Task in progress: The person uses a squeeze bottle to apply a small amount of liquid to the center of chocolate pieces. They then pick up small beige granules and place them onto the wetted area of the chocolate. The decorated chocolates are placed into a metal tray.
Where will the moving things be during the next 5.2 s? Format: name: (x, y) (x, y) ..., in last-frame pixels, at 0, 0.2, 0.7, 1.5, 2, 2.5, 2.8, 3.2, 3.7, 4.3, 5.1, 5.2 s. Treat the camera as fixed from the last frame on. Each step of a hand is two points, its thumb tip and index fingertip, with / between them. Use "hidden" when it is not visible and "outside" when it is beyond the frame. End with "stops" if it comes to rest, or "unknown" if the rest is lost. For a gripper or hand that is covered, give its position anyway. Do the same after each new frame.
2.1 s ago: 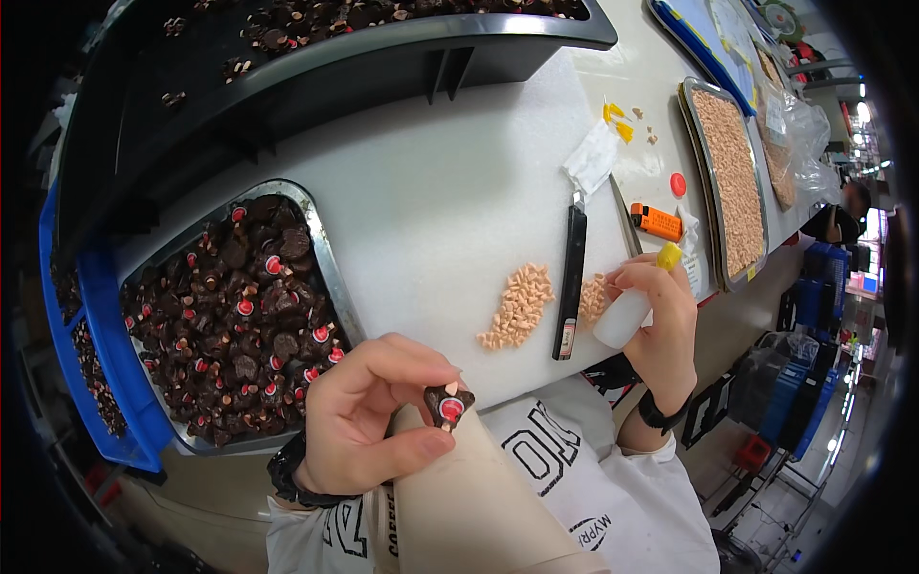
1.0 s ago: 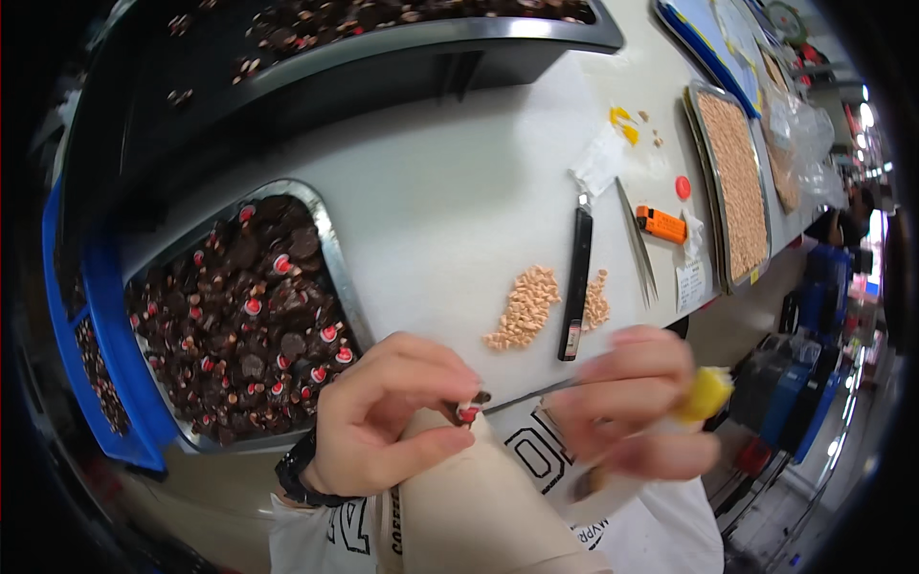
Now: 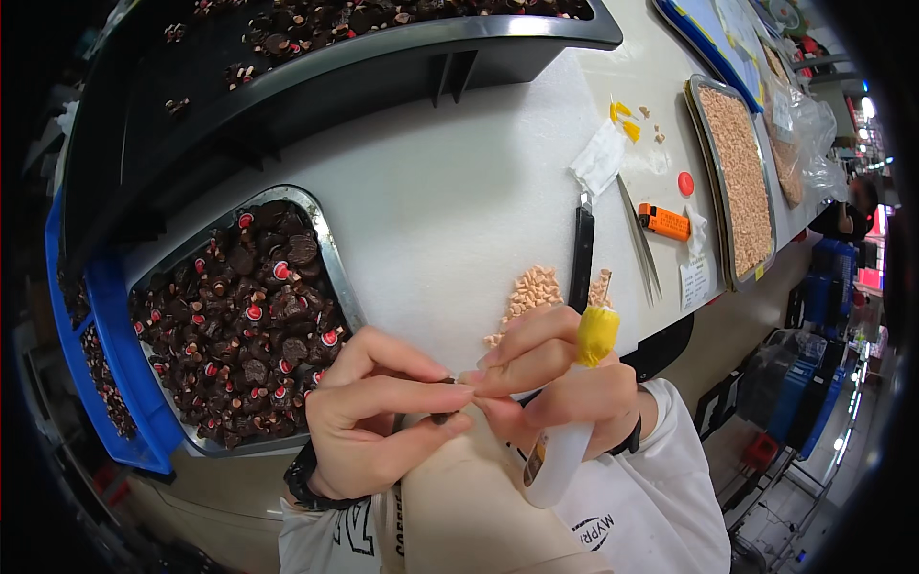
squeeze bottle with yellow tip: (572, 422) (574, 424) (587, 419) (599, 428) (607, 427) (614, 421) (610, 420) (583, 417) (583, 423) (597, 407) stops
small beige granule: (459, 379) (466, 384) (464, 390) (475, 393) (466, 392) (466, 411) (466, 399) (468, 406) (471, 405) hidden hidden hidden
left hand: (461, 423)/(462, 396) (462, 429)/(462, 402) (455, 428)/(449, 378) (454, 428)/(438, 352) (457, 431)/(458, 368) (464, 460)/(431, 389) (461, 449)/(433, 386) (460, 447)/(450, 388) (453, 440)/(451, 385) (94, 438)/(73, 424) outside/(515, 556) outside/(520, 573)
right hand: (489, 415)/(515, 416) (489, 411)/(516, 414) (497, 414)/(530, 413) (507, 420)/(548, 418) (509, 409)/(548, 416) (525, 399)/(564, 413) (517, 400)/(560, 413) (495, 423)/(537, 425) (483, 415)/(550, 416) (498, 416)/(577, 383) (511, 394)/(569, 371) (513, 398)/(568, 374)

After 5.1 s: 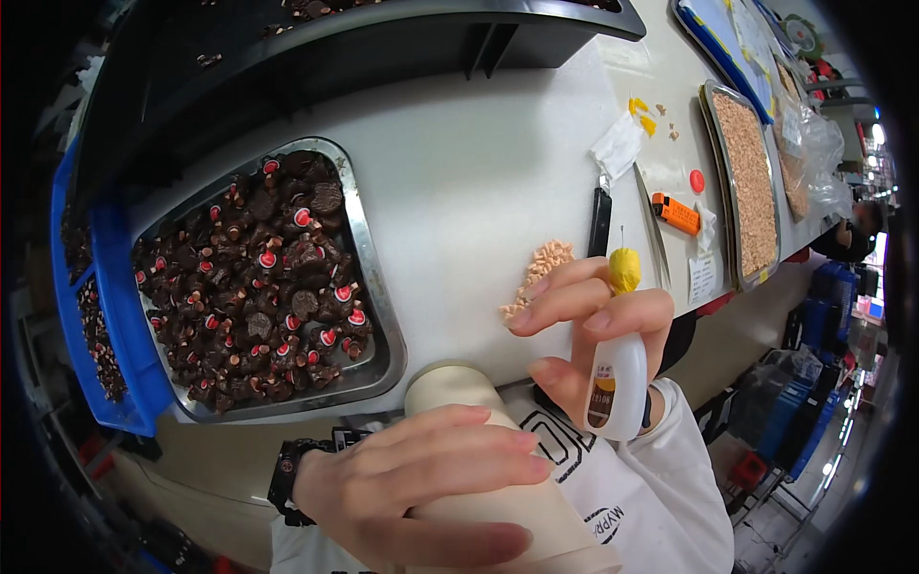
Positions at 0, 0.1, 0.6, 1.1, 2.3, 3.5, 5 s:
squeeze bottle with yellow tip: (619, 362) (618, 365) (640, 372) (670, 418) (625, 403) (616, 394) (615, 400)
dark brown piece with red and white emblem: hidden hidden hidden hidden (439, 349) (463, 377) (452, 371)
left hand: (496, 560)/(537, 528) outside/(547, 545) outside/(359, 492) (254, 303)/(297, 243) (438, 369)/(459, 301) (465, 412)/(449, 341) (457, 407)/(430, 336)
right hand: (530, 359)/(594, 329) (532, 363)/(594, 332) (558, 420)/(618, 336) (647, 490)/(646, 407) (661, 484)/(549, 390) (654, 436)/(542, 385) (655, 449)/(542, 391)

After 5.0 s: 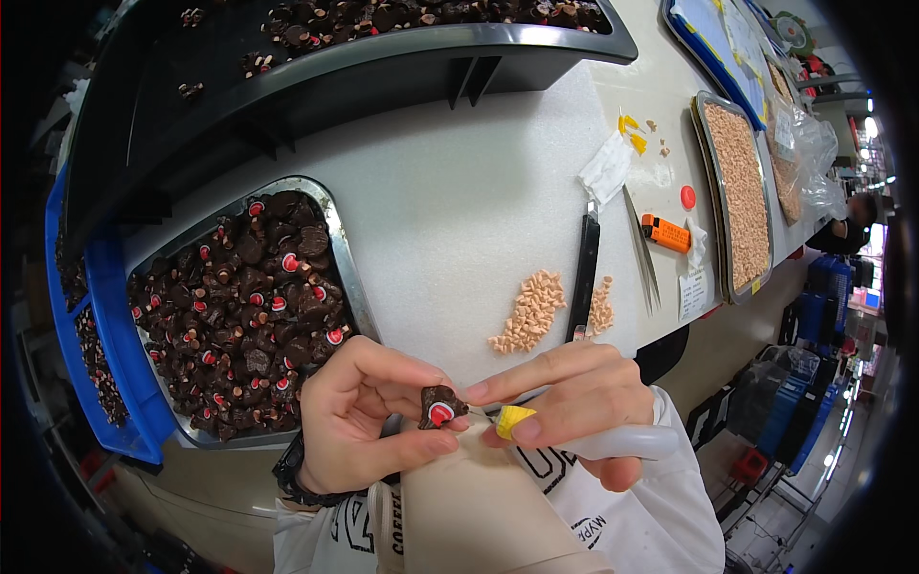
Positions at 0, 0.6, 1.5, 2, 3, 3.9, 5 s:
squeeze bottle with yellow tip: (596, 438) (597, 437) (600, 436) (611, 443) (588, 323) (585, 420) (575, 394)
dark brown piece with red and white emblem: (441, 408) (441, 406) (443, 407) (438, 404) (443, 407) (456, 413) (462, 417)
left hand: (447, 441)/(419, 375) (446, 439)/(418, 372) (448, 439)/(423, 373) (447, 442)/(417, 371) (434, 439)/(424, 355) (453, 452)/(454, 368) (453, 454)/(471, 374)

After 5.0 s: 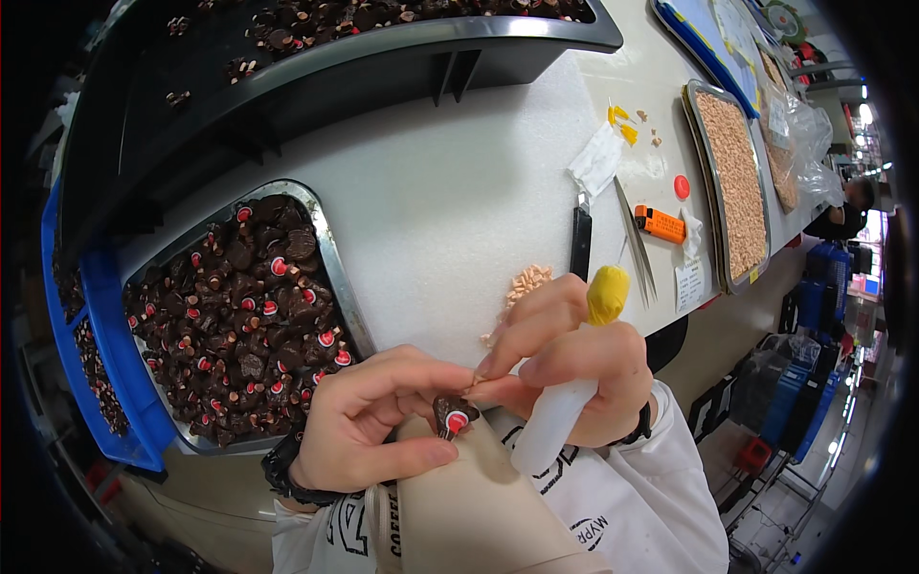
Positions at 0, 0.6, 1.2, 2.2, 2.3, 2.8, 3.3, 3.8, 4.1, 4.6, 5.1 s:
squeeze bottle with yellow tip: (567, 390) (564, 404) (546, 323) (520, 266) (504, 247) (542, 372) (527, 398) (545, 395) (533, 402) (556, 419) (545, 412)
dark brown piece with red and white emblem: (455, 416) (450, 399) (379, 389) (408, 398) (409, 399) (419, 395) (458, 408) (457, 419) (458, 413) (444, 400) (444, 399)
small beige granule: (472, 383) (457, 381) (478, 212) hidden hidden hidden hidden hidden hidden hidden hidden
left hand: (447, 454)/(462, 372) (454, 438)/(446, 367) (394, 440)/(359, 349) (419, 449)/(396, 362) (419, 446)/(396, 361) (426, 440)/(408, 362) (451, 442)/(453, 357) (449, 454)/(453, 363) (452, 449)/(457, 366) (441, 432)/(392, 312) (438, 429)/(388, 312)
right hand: (478, 405)/(533, 388) (483, 395)/(525, 411) (512, 317)/(525, 290) (514, 300)/(481, 271) (510, 292)/(474, 261) (492, 337)/(512, 338) (458, 406)/(489, 397) (471, 411)/(500, 372) (465, 401)/(496, 373) (479, 399)/(514, 399) (475, 411)/(504, 396)

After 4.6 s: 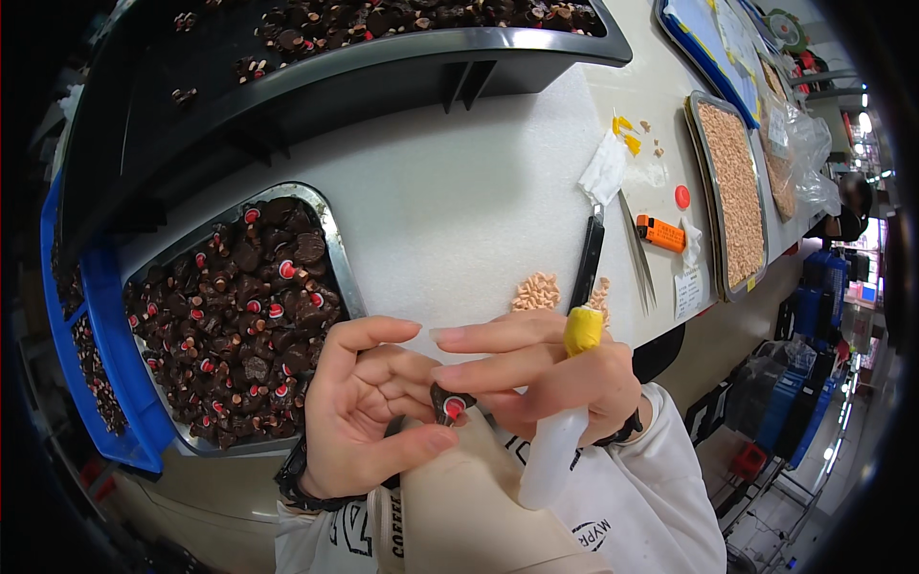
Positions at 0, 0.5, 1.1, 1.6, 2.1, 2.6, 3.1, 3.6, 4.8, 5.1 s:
squeeze bottle with yellow tip: (561, 423) (551, 417) (724, 411) (606, 364) (611, 439) (573, 437) (556, 426) (552, 422) (555, 413) (563, 423)
dark brown piece with red and white emblem: (451, 405) (451, 404) (450, 409) (449, 412) (466, 422) (463, 413) (451, 400) (448, 399) (447, 399) (448, 411)
small beige granule: hidden hidden hidden hidden hidden (483, 398) (470, 393) stops
left hand: (447, 436)/(400, 317) (445, 433)/(396, 317) (456, 436)/(457, 378) (449, 442)/(456, 384) (458, 455)/(479, 396) (459, 442)/(472, 383) (452, 437)/(454, 366) (452, 434)/(451, 368) (445, 434)/(438, 348) (438, 444)/(440, 348)
right hand: (485, 404)/(522, 404) (482, 415)/(511, 401) (657, 364)/(704, 367) (592, 345)/(604, 345) (517, 419)/(570, 430) (504, 414)/(534, 423) (479, 406)/(524, 424) (481, 395)/(525, 418) (478, 419)/(522, 402) (481, 440)/(523, 418)

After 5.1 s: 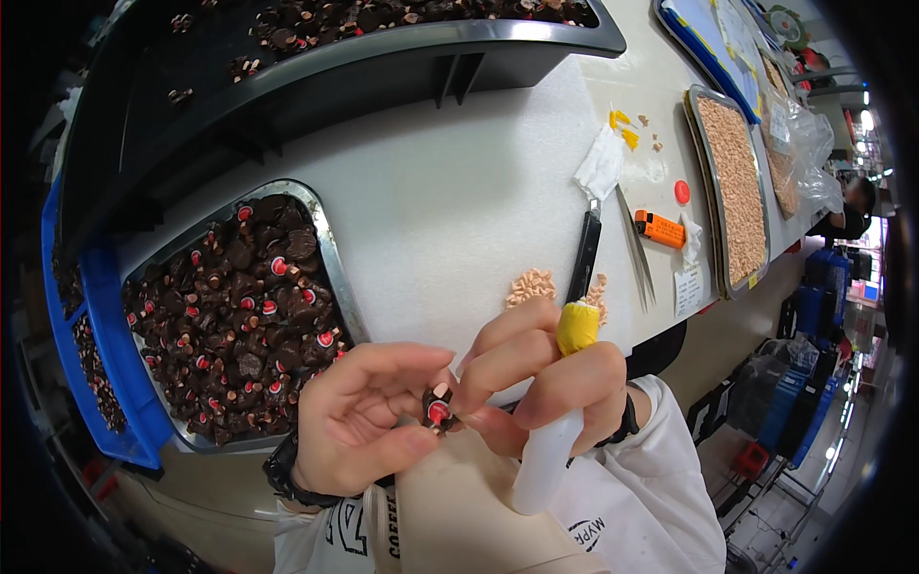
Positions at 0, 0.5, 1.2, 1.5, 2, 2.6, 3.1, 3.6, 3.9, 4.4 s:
squeeze bottle with yellow tip: (554, 425) (590, 408) (580, 409) (571, 411) (569, 415) (565, 416) (563, 412) (558, 412) stops
dark brown piece with red and white emblem: (438, 410) (432, 392) (430, 400) (424, 397) (421, 411) (419, 400) (418, 392) (426, 399) (422, 419) hidden
small beige granule: (441, 390) (425, 382) (430, 383) (427, 378) (422, 393) (414, 387) (409, 380) (413, 384) hidden hidden
small beige granule: (453, 391) (451, 382) (452, 393) (447, 391) (444, 404) (440, 394) (435, 383) (440, 384) (438, 406) hidden
left hand: (427, 443)/(430, 346) (440, 430)/(410, 332) (429, 432)/(412, 377) (425, 431)/(410, 382) (421, 442)/(407, 398) (418, 434)/(398, 373) (422, 428)/(403, 359) (433, 432)/(413, 367) (433, 455)/(408, 393) (120, 466)/(93, 442)
right hand: (470, 440)/(512, 419) (492, 397)/(555, 378) (486, 398)/(547, 371) (488, 405)/(538, 380) (493, 405)/(516, 400) (491, 401)/(515, 393) (488, 400)/(511, 391) (483, 386)/(530, 381) (494, 390)/(535, 379) (490, 388)/(521, 380)

